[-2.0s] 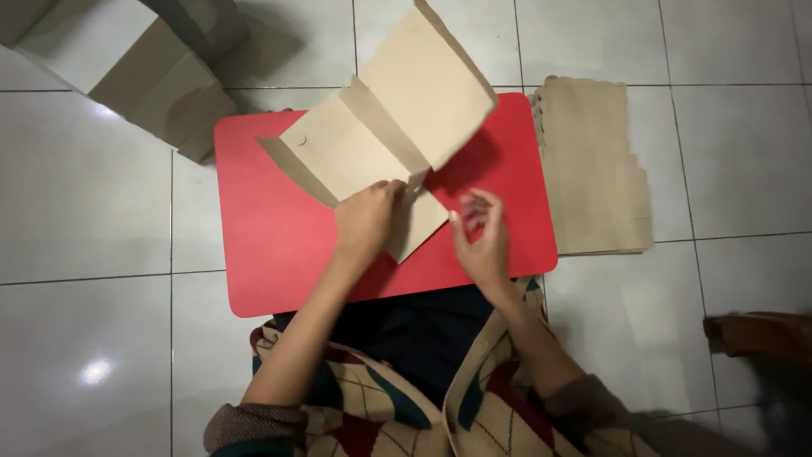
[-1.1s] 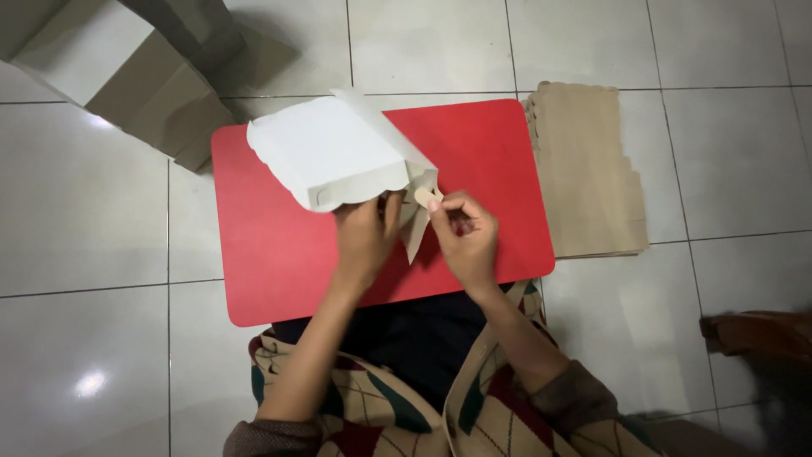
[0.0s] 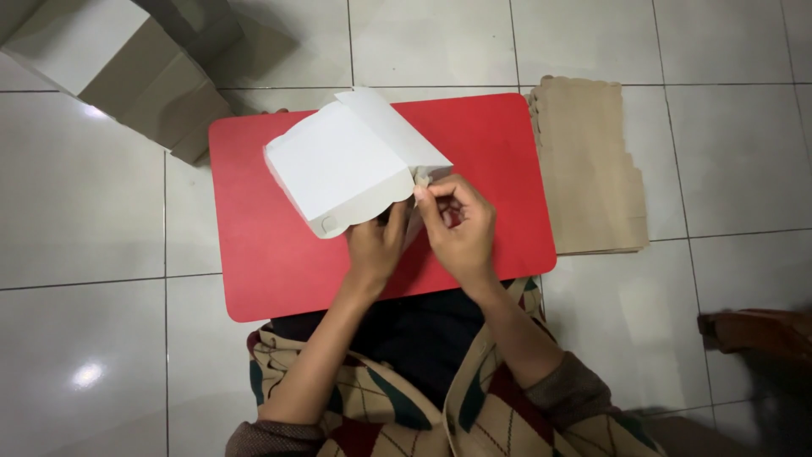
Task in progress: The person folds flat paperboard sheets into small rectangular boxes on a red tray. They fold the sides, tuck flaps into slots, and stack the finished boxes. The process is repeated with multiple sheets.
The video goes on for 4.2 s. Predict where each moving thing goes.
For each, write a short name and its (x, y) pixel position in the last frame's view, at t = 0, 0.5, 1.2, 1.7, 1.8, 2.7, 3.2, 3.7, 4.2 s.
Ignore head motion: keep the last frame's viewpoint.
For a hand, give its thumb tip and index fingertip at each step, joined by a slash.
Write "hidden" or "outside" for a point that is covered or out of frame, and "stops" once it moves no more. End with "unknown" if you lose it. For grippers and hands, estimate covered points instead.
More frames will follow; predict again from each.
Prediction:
white and brown paperboard box: (355, 161) (356, 161) (340, 163) (370, 160) (365, 162) (353, 176) (352, 172) (350, 180) (431, 237)
left hand: (410, 190)/(398, 186) (407, 187)/(402, 183) (421, 201)/(405, 198) (430, 230)/(425, 204) (414, 224)/(406, 190) (417, 196)/(410, 189) (411, 202)/(404, 188) (419, 223)/(423, 199) (401, 234)/(410, 221)
right hand: (420, 191)/(426, 196) (422, 187)/(431, 180) (422, 184)/(443, 178) (422, 206)/(478, 148) (409, 215)/(453, 161) (422, 192)/(419, 187) (415, 200)/(425, 202) (522, 180)/(496, 141) (513, 267)/(475, 160)

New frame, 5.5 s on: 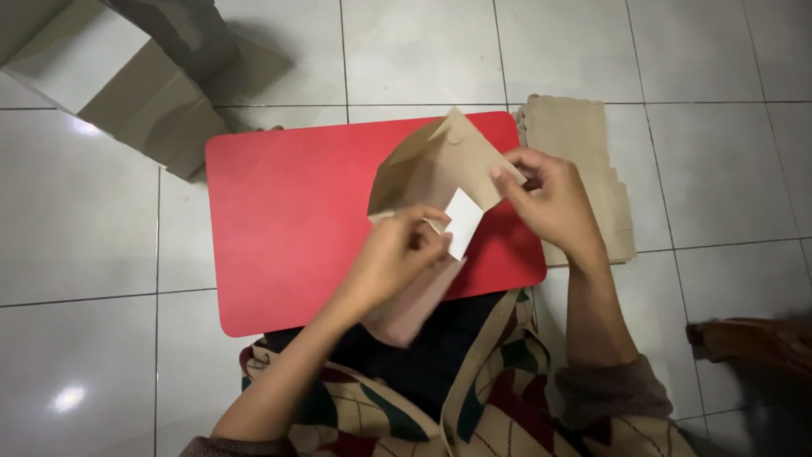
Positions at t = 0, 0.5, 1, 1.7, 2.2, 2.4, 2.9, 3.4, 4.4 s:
white and brown paperboard box: (438, 209) (426, 217) (417, 222) (394, 196) (385, 189) (389, 183) (372, 203) (375, 210) (355, 192)
left hand: (447, 248)/(454, 226) (348, 145)/(398, 180) (411, 188)/(398, 177) (433, 202)/(431, 182) (426, 203)/(424, 173) (438, 230)/(436, 183) (438, 263)/(448, 175) (442, 229)/(417, 220) (396, 218)/(392, 218)
right hand: (499, 175)/(493, 171) (469, 194)/(481, 193) (464, 187)/(471, 165) (446, 193)/(461, 209) (448, 194)/(452, 190) (440, 193)/(451, 190) (426, 212)/(452, 162) (429, 208)/(431, 199) (417, 215)/(414, 210)

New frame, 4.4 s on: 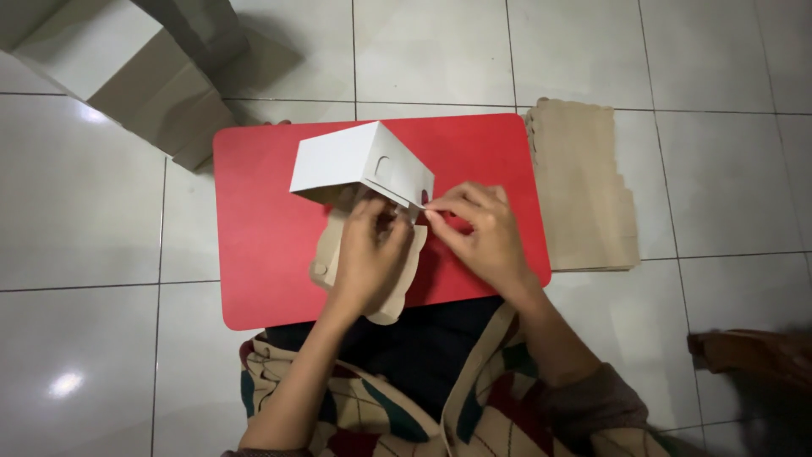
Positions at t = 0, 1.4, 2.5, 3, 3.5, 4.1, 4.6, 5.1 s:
white and brown paperboard box: (368, 190) (382, 191) (405, 206) (409, 199) (406, 171) (374, 185) (363, 176) (356, 174)
left hand: (408, 218)/(403, 218) (417, 227)/(406, 220) (330, 201)/(276, 177) (354, 199)/(367, 160) (418, 244)/(407, 187) (414, 226)/(390, 221) (404, 224)/(391, 215) (376, 239)/(395, 216)
right hand: (429, 216)/(426, 210) (425, 230)/(424, 226) (470, 175)/(467, 142) (438, 211)/(439, 212) (402, 225)/(415, 194) (404, 247)/(413, 240) (403, 240)/(409, 247) (414, 223)/(415, 222)

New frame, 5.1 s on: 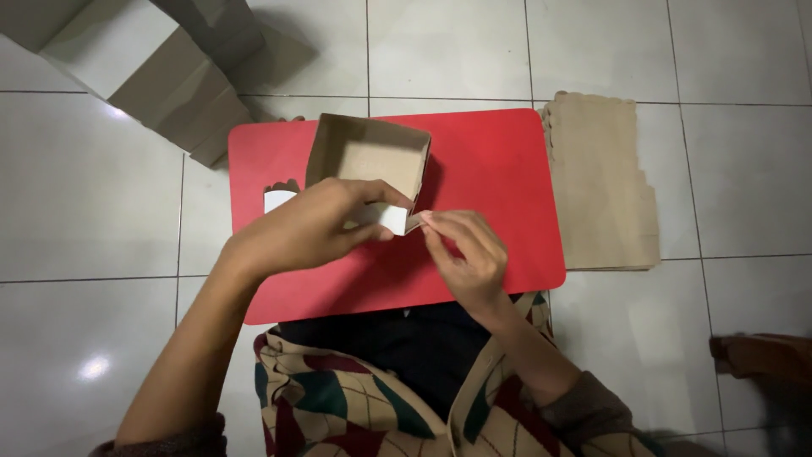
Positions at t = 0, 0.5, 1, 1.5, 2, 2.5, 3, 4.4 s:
white and brown paperboard box: (365, 171) (362, 169) (360, 171) (371, 171) (375, 175) (385, 193) (411, 199) (395, 203)
left hand: (384, 238)/(404, 214) (381, 243)/(404, 213) (381, 249)/(403, 220) (382, 203)/(387, 165) (340, 226)/(316, 162) (334, 235)/(363, 209) (394, 275)/(379, 210) (424, 249)/(404, 192)
right hand: (423, 221)/(424, 220) (419, 214)/(418, 210) (410, 226)/(419, 227) (410, 215)/(417, 179) (426, 169)/(442, 142) (445, 172)/(428, 151) (447, 189)/(446, 158) (443, 198)/(434, 163)

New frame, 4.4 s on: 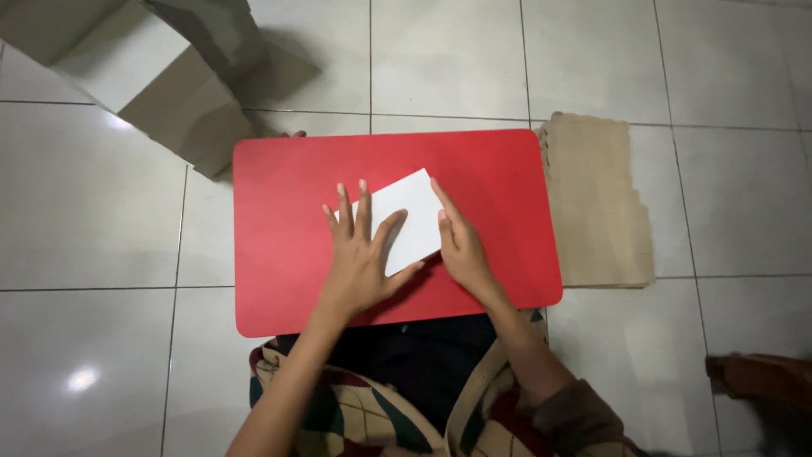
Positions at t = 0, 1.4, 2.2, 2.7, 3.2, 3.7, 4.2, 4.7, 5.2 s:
white and brown paperboard box: (396, 222) outside outside stops
die-cut paperboard sheet, brown and white: (598, 201) (598, 201) (598, 201) (598, 201) (568, 181) (568, 192) (599, 126) (415, 128) (380, 194)
left hand: (423, 267)/(404, 210) outside (402, 95)/(361, 53) (590, 199)/(588, 170) (586, 265)/(597, 224) (593, 281)/(607, 233) (612, 127)/(626, 115) (427, 193)/(447, 158) (367, 288)/(377, 275)
right hand: (442, 217)/(434, 183) outside (523, 44)/(521, 27) (621, 196)/(638, 191) (649, 213)/(668, 217) (658, 238)/(665, 227) (749, 199)/(732, 192) (545, 193)/(618, 104) (445, 282)/(439, 276)

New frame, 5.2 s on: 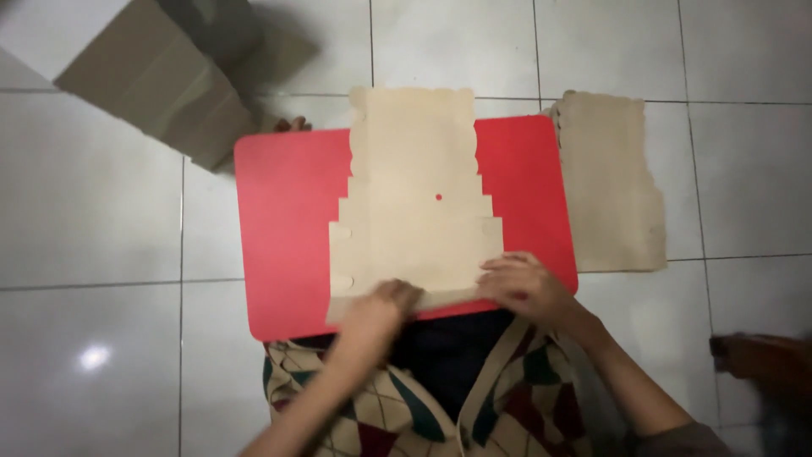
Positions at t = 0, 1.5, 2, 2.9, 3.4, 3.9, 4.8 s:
left hand: (410, 308)/(418, 294) (357, 302)/(351, 242) (364, 248)/(349, 239) (420, 226)/(405, 187) (404, 216)/(392, 182) (384, 201)/(369, 165) (346, 156)/(325, 162)
right hand: (487, 303)/(481, 297) (487, 275)/(488, 269) (520, 211)/(531, 188) (444, 214)/(433, 184) (439, 187)/(413, 144) (453, 194)/(452, 165) (518, 151)/(521, 148)

